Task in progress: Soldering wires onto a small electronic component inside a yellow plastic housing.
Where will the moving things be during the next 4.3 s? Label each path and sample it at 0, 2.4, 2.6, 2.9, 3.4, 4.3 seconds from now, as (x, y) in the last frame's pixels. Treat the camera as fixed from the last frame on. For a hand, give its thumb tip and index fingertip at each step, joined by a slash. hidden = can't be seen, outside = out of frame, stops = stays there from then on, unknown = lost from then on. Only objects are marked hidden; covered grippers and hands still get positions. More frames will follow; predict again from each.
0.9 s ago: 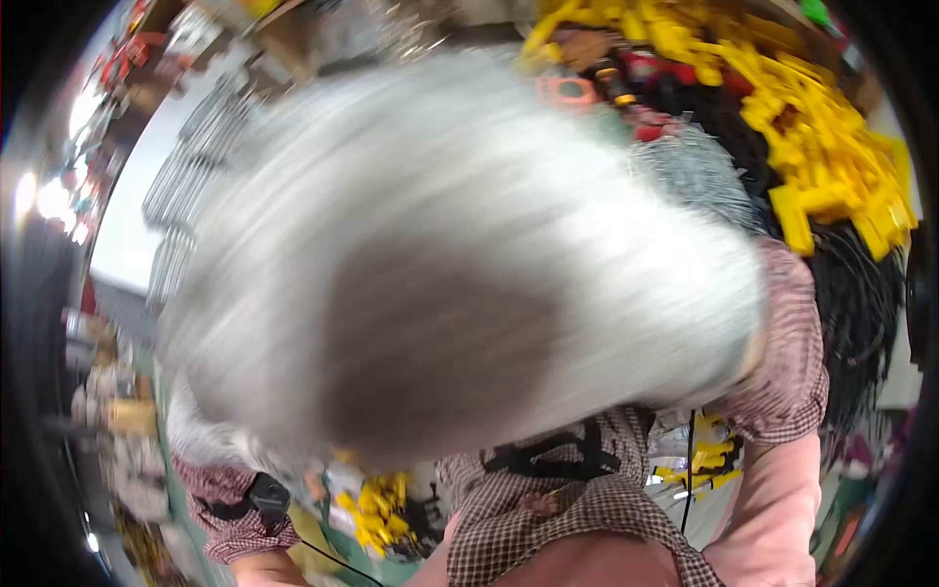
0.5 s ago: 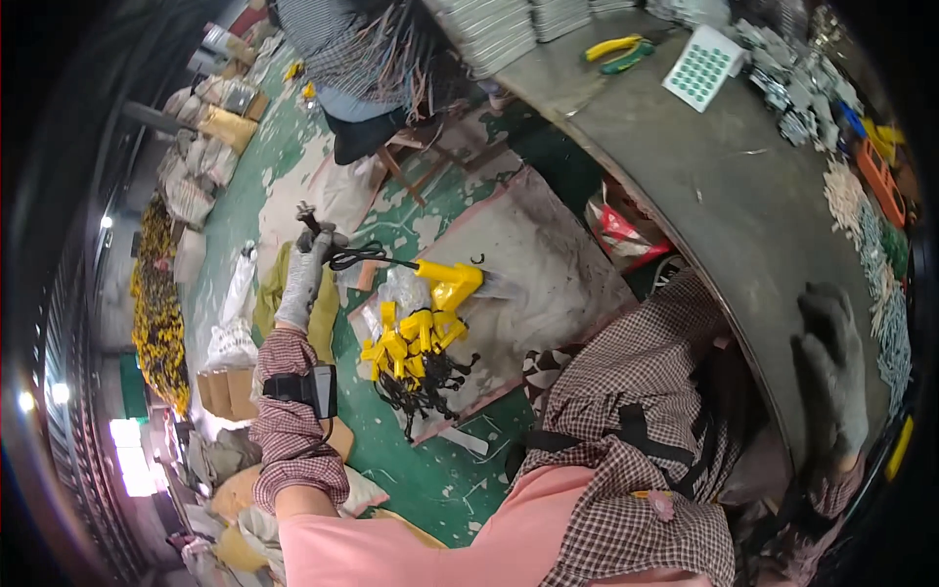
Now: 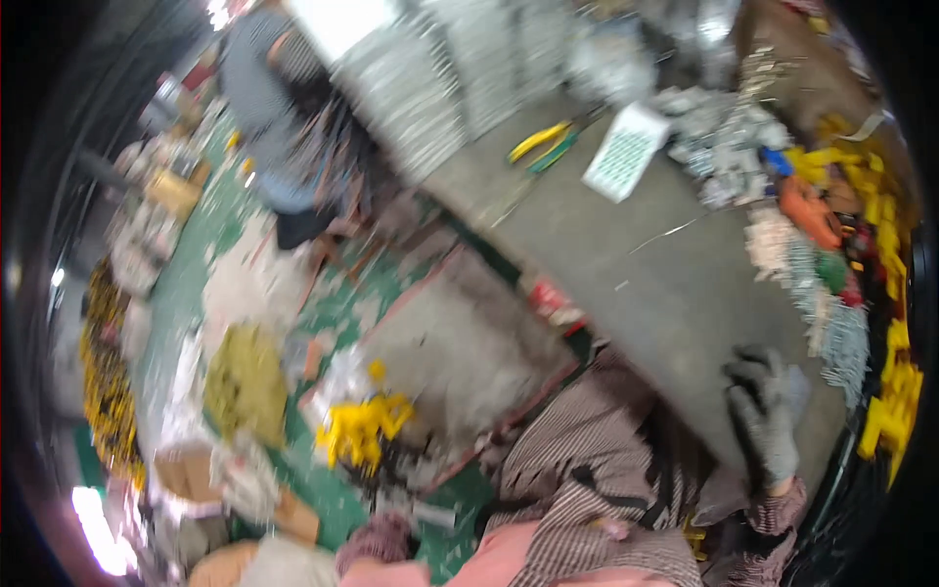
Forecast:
bubble-wrapped metal heating plate with white wires: hidden (697, 358) (685, 349) (674, 358) (704, 344) (715, 373)
yellow T-shaped plastic housing half: hidden hidden hidden (886, 225) (773, 434) (745, 430)
left hand: (427, 457)/(422, 446) (739, 441)/(762, 403) (729, 441)/(766, 388) (717, 445)/(748, 405) (749, 403)/(768, 370) (823, 329)/(830, 330)
right hand: (737, 399)/(737, 377) (762, 408)/(765, 406) (848, 318)/(851, 314) (873, 241)/(881, 240) (807, 383)/(810, 363) (741, 481)/(751, 458)

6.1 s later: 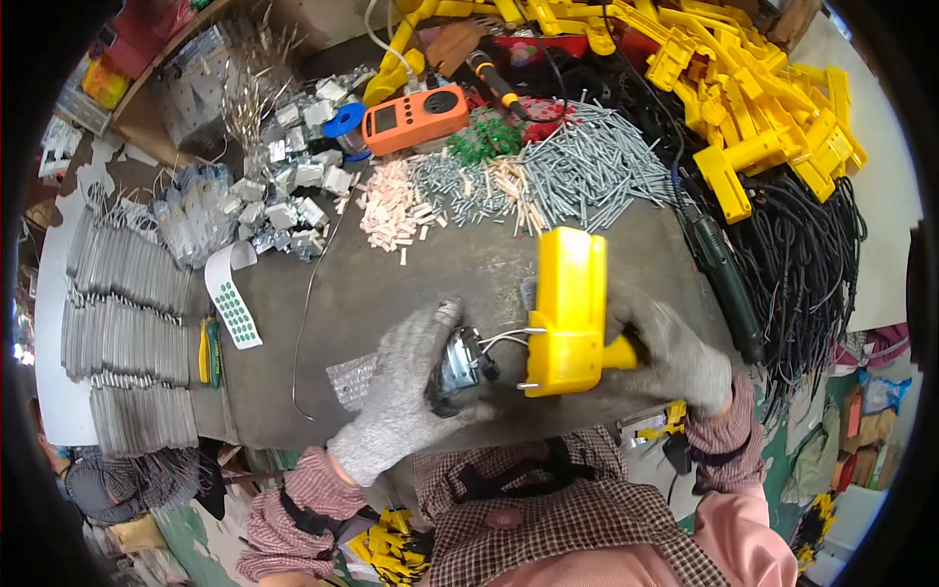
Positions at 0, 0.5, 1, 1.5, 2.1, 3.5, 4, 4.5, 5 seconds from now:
bubble-wrapped metal heating plate with white wires: (448, 367) (389, 379) (390, 377) (389, 380) (382, 381) (378, 377) (381, 375) (387, 371) (423, 366)
yellow T-shaped plastic housing half: (575, 330) (539, 324) (516, 330) (524, 336) (515, 337) (506, 328) (496, 329) (501, 329) (508, 341)
dark green electric screwdriver: (725, 283) (725, 283) (725, 283) (773, 256) (669, 289) (673, 309) (664, 304) (668, 302) (694, 227)
left hand: (486, 402)/(469, 306) (504, 395)/(479, 322) (504, 394)/(486, 329) (494, 398)/(478, 334) (493, 398)/(472, 335) (447, 392)/(464, 353) (442, 399)/(466, 372) (446, 398)/(476, 365) (444, 364)/(456, 318)
right hand: (591, 378)/(594, 331) (573, 352)/(565, 305) (553, 356)/(541, 303) (773, 239)/(776, 216) (734, 256)/(717, 232) (742, 283)/(717, 258) (721, 283)/(689, 267) (720, 279)/(693, 262) (687, 240)/(688, 213)

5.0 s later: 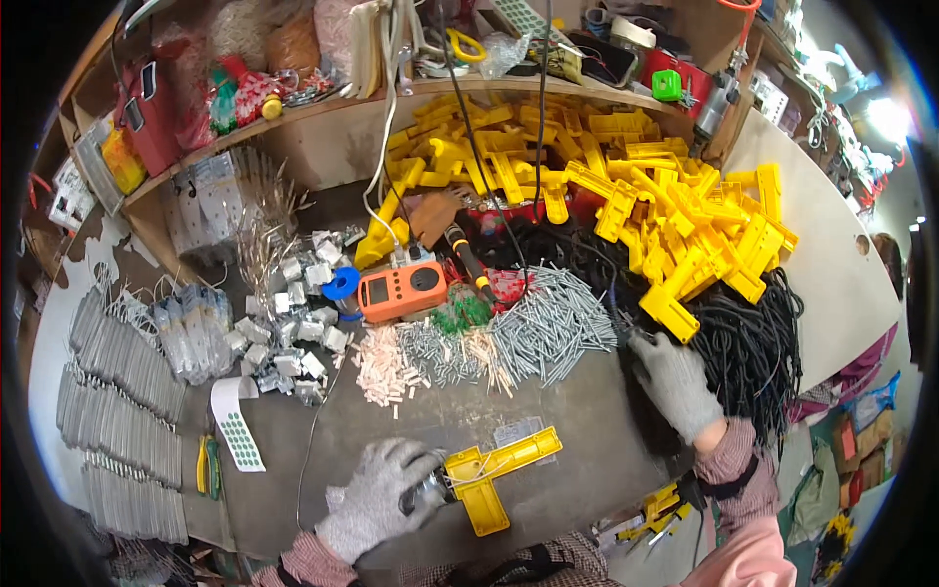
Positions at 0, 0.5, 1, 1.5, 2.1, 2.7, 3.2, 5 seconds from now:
bubble-wrapped metal heating plate with white wires: (414, 495) (360, 502) (372, 497) (370, 495) (362, 496) (368, 495) (368, 495) (331, 522)
yellow T-shaped plastic housing half: (486, 473) (488, 472) (497, 474) (492, 474) (485, 479) (480, 495) (480, 495) (468, 479)
dark green electric screwdriver: (640, 357) hidden hidden hidden hidden (650, 387) stops
left hand: (434, 493)/(442, 457) (465, 510)/(459, 464) (476, 507)/(494, 477) (480, 490)/(487, 468) (460, 471)/(459, 456) (461, 460)/(457, 447) (460, 463)/(458, 449) (454, 518)/(453, 475)
right hand: (634, 369)/(634, 345) (565, 288)/(565, 274) (480, 279)/(487, 264) (482, 277)/(485, 259) (525, 333)/(518, 322) (509, 469)/(487, 453) (499, 473)/(493, 461) (464, 497)/(472, 457)

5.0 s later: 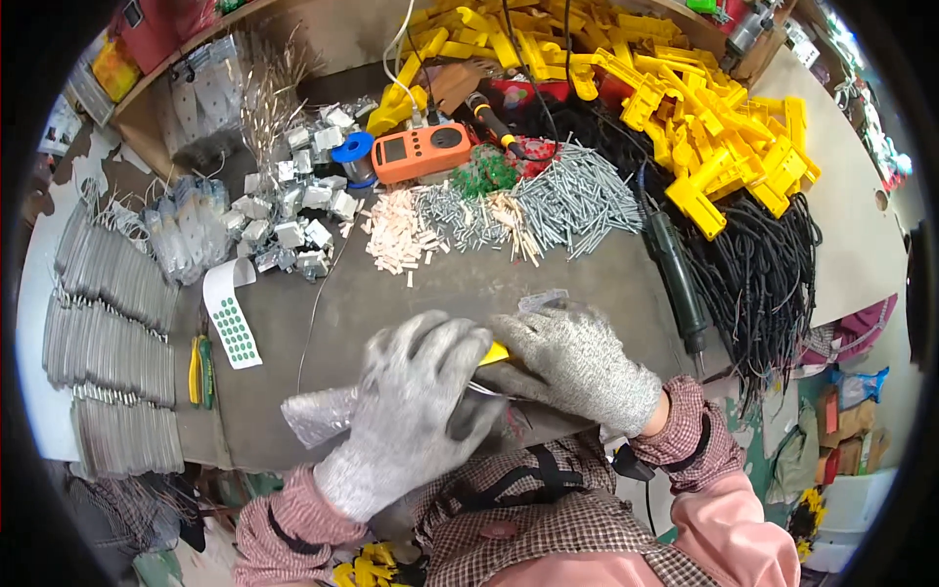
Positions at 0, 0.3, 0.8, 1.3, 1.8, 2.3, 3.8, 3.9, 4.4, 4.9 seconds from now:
bubble-wrapped metal heating plate with white wires: (335, 412) (327, 391) (319, 361) (375, 381) (383, 375) (449, 364) stops
yellow T-shaped plastic housing half: (493, 354) (488, 333) (465, 319) (504, 385) (501, 389) (503, 380) stops
small component with thin red wires: hidden (513, 396) (503, 355) (515, 382) (516, 334) (510, 336) (473, 353) (479, 357) (480, 377) (488, 387)
left hand: (475, 404)/(480, 346) (492, 376)/(476, 323) (475, 351)/(460, 284) (475, 413)/(495, 373) (472, 425)/(496, 404) (454, 361)/(445, 307) (451, 336)/(429, 291) (448, 339)/(429, 297) (450, 338)/(430, 292) (436, 352)/(439, 338)
right hand: (490, 374)/(497, 327) (485, 351)/(499, 322) (480, 323)/(484, 292) (533, 379)/(500, 356) (508, 355)/(497, 349) (492, 348)/(488, 338) (486, 328)/(485, 326) (490, 320)/(488, 321) (475, 352)/(476, 338) (471, 359)/(468, 342)

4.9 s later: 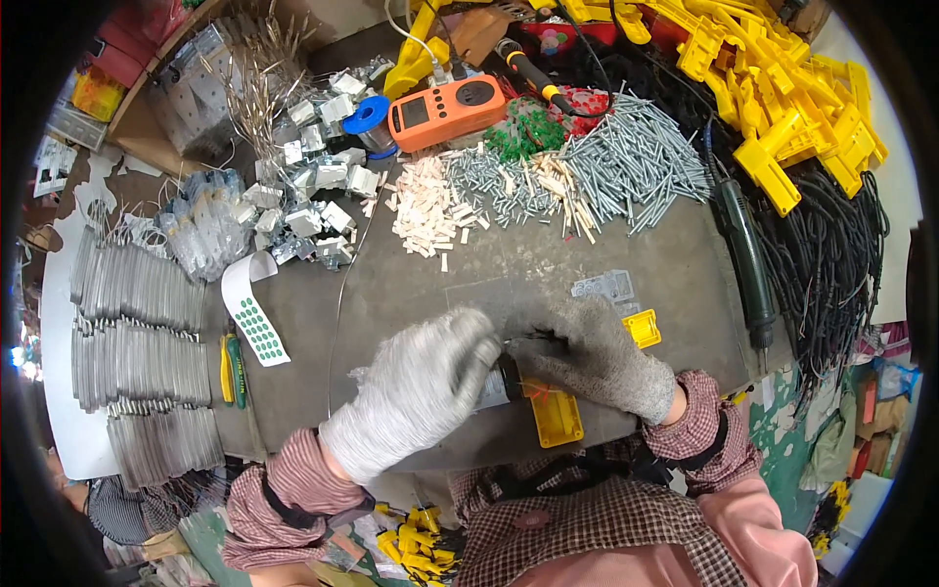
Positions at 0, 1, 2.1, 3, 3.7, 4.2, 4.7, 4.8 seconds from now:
left hand: (476, 349)/(479, 333) (489, 333)/(475, 276) (490, 335)/(474, 284) (512, 348)/(477, 349) (485, 351)/(468, 333) (495, 343)/(480, 387) (493, 346)/(478, 337) (504, 343)/(488, 331)

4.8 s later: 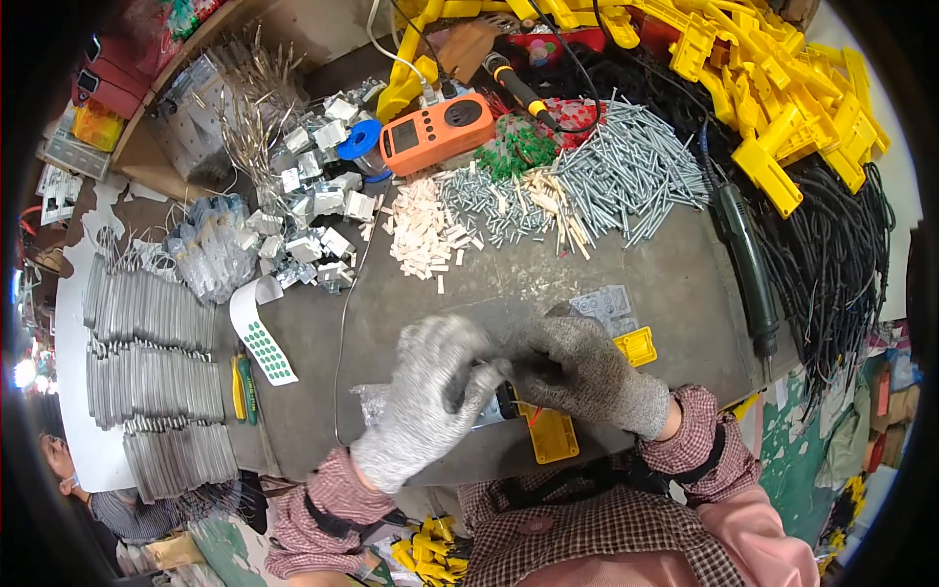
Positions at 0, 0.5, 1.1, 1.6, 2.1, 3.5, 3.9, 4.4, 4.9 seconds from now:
small component with thin red wires: (533, 412) (535, 421) (539, 417) (536, 418) (532, 409) (510, 397) stops
black power cord: hidden hidden hidden hidden hidden hidden hidden (852, 291) (671, 281)
left hand: (498, 364)/(483, 353) (450, 323)/(427, 333) (443, 353)/(444, 335) (478, 377)/(477, 355) (492, 386)/(487, 365) (521, 202)/(502, 199) (499, 193)/(501, 174) (434, 366)/(438, 364) (431, 379)/(435, 372)
right hand: (513, 377)/(515, 362) (512, 385)/(512, 366) (511, 376)/(511, 357) (509, 381)/(509, 362) (525, 385)/(516, 362) (602, 289)/(598, 278) (817, 227)/(818, 214) (851, 186)/(848, 177) (672, 375)/(652, 338)

